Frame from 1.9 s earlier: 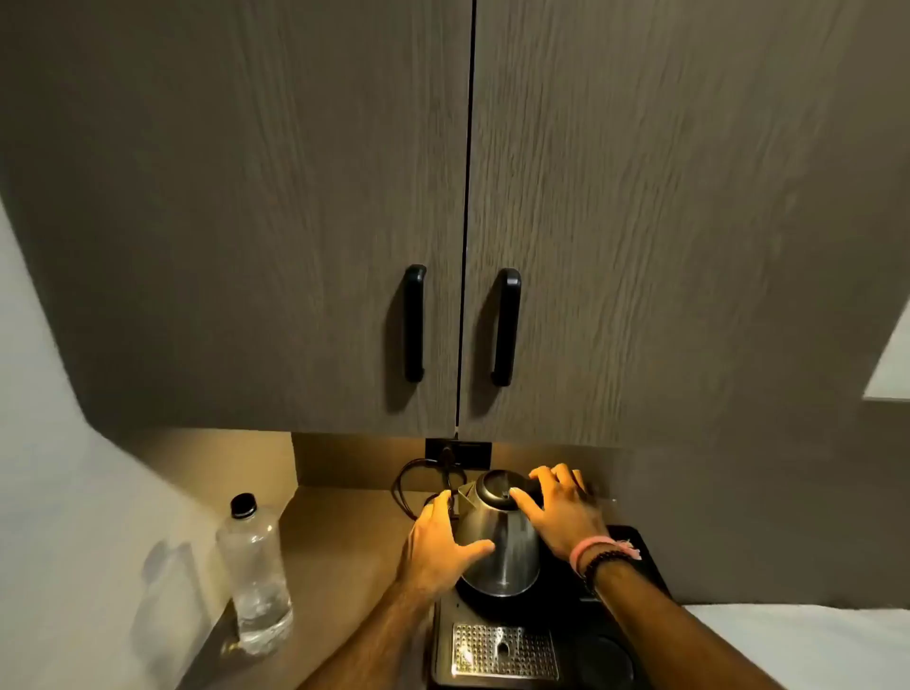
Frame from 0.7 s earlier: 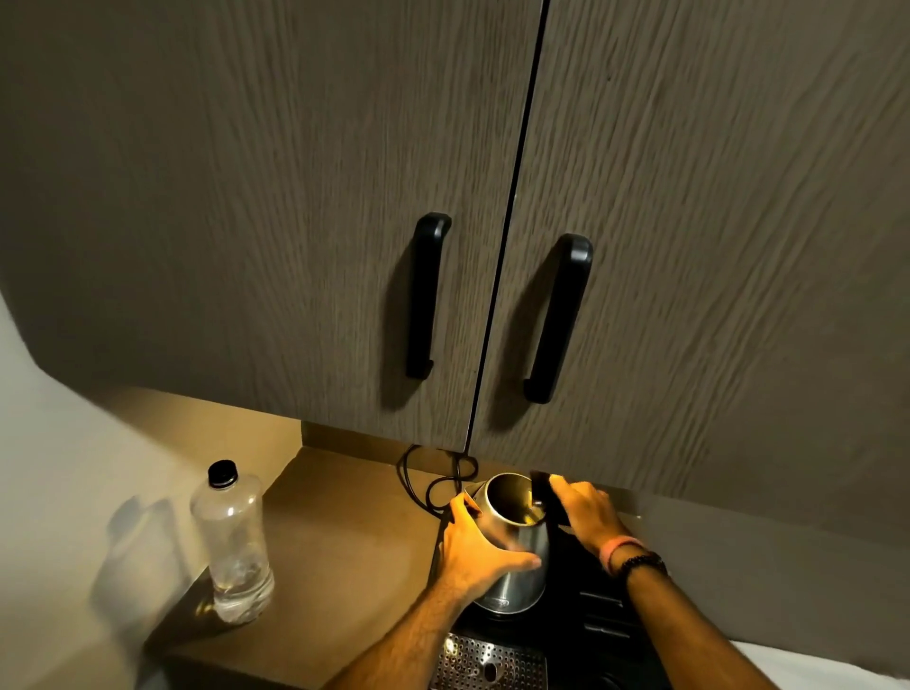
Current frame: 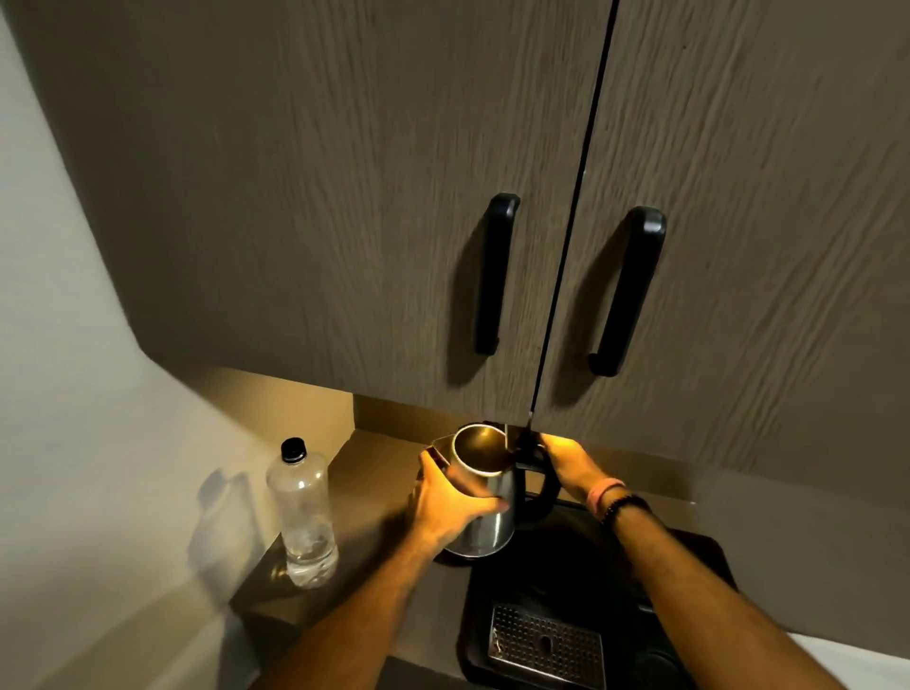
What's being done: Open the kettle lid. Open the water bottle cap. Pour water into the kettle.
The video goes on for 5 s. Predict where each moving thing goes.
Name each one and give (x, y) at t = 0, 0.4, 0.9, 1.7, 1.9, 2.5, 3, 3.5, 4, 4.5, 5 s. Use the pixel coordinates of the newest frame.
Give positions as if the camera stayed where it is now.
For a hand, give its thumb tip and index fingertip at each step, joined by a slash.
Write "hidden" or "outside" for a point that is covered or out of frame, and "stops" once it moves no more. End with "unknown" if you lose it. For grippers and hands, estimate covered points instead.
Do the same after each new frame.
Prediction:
stainless steel electric kettle with black lid: (481, 494) (406, 522) stops
clear plastic water bottle: (303, 516) (303, 516) (303, 516) (303, 516) (303, 516) (303, 516) (311, 513) (316, 520) (319, 518) (318, 523) (300, 537)
small black bottle cap: (293, 450) (293, 450) (293, 450) (301, 452) (344, 560) (347, 600) stops
left hand: (509, 506)/(441, 454) (437, 531)/(359, 486) (341, 465)/(336, 470) (325, 458)/(301, 442) (357, 565)/(349, 543) (335, 542)/(269, 526) (354, 505)/(316, 448) (345, 541)/(335, 479) (340, 542)/(335, 477) (346, 542)/(335, 478) (349, 523)/(316, 467)
right hand: (530, 444)/(519, 456) (445, 465)/(438, 469) (435, 456)/(430, 444) (435, 450)/(427, 451) (434, 451)/(425, 449) (435, 452)/(428, 449) (437, 456)/(431, 451) stops

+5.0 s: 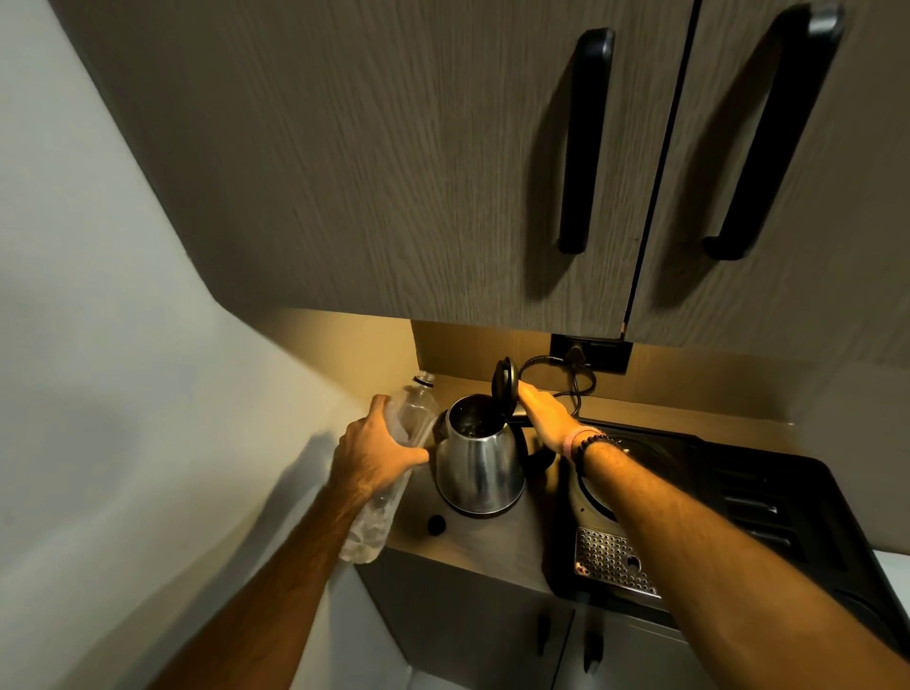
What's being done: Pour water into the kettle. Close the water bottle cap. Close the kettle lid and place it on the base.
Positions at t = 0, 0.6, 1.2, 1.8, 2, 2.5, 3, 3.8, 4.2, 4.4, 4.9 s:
stainless steel electric kettle with black lid: (479, 457) (477, 455) (477, 456) (477, 458) (477, 457) (477, 458) (484, 459) (487, 450) (563, 421) (619, 431) (652, 446)
clear plastic water bottle: (390, 467) (386, 446) stops
small black bottle cap: (437, 525) (437, 525) (440, 524) (369, 388) stops
left hand: (430, 455)/(392, 406) (425, 448)/(360, 423) (434, 525)/(432, 515) (381, 381)/(370, 374) (388, 387)/(373, 382) (380, 388)/(371, 377) (490, 436)/(458, 388) (511, 441)/(426, 384) (589, 427)/(518, 363) (650, 437)/(576, 369) (687, 453)/(601, 377)
right hand: (513, 387)/(507, 386) (512, 390)/(503, 385) (509, 389)/(498, 390) (511, 389)/(499, 394) (511, 390)/(498, 397) (509, 394)/(501, 391) (500, 395)/(510, 400) (520, 425)/(522, 411) (606, 398)/(604, 378) (666, 410)/(666, 394) (705, 429)/(702, 408)

